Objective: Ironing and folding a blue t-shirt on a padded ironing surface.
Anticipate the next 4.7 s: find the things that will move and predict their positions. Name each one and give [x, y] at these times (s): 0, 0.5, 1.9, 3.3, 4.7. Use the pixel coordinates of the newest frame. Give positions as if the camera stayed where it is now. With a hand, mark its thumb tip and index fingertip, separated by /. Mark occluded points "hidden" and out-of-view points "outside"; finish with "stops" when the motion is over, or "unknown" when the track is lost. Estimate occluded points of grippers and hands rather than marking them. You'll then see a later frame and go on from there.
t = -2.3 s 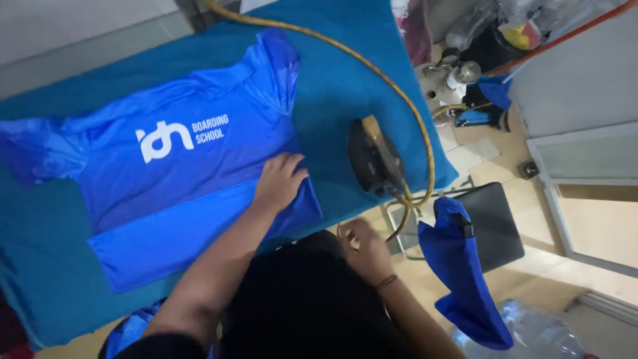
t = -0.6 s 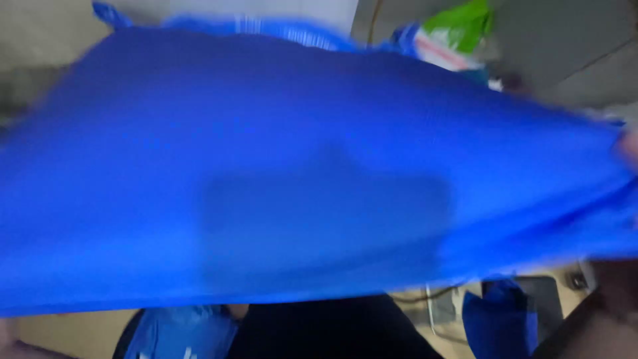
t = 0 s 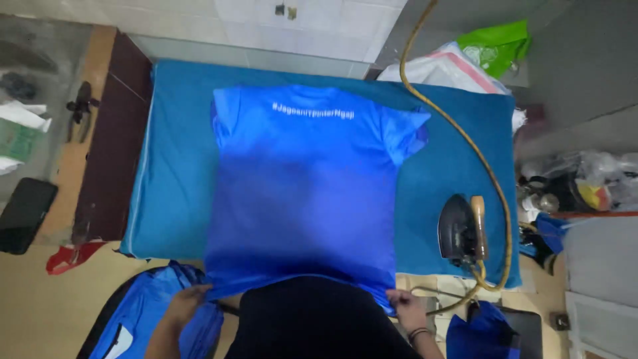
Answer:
blue t-shirt with white lettering: [307, 189] [285, 207] [305, 227] [318, 217] [308, 225]
black steam iron with wooden handle: [463, 230] [463, 230] [463, 230] [463, 230] [411, 195]
left hand: [205, 286]/[208, 283] [203, 202]/[185, 202] [199, 231]/[185, 226] [378, 180]/[372, 178] [377, 202]/[377, 196]
right hand: [392, 294]/[386, 293] [359, 215]/[379, 217] [415, 216]/[426, 212] [426, 231]/[453, 213] [418, 214]/[415, 203]

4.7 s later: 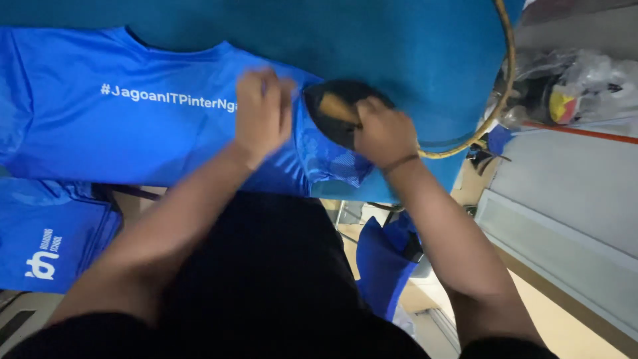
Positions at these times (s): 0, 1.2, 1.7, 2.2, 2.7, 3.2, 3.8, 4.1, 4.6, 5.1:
blue t-shirt with white lettering: [169, 135] [179, 148] [182, 149] [171, 135] [180, 115] [164, 109] [105, 122] [102, 115] [70, 106] [46, 98]
black steam iron with wooden handle: [347, 114] [363, 166] [361, 186] [377, 105] [287, 132] [257, 89] [150, 65] [68, 44] [31, 43] outside
left hand: [297, 106]/[298, 96] [303, 205]/[301, 201] [303, 206]/[300, 203] [292, 186]/[291, 173] [241, 24]/[229, 14] [204, 15]/[194, 7] [70, 21]/[47, 12] outside outside outside
right hand: [356, 132]/[356, 114] [385, 187]/[378, 180] [382, 204]/[379, 196] [379, 110]/[388, 106] [288, 144]/[289, 135] [256, 106]/[262, 98] [145, 87]/[152, 83] [53, 64]/[68, 64] outside/[14, 45] outside

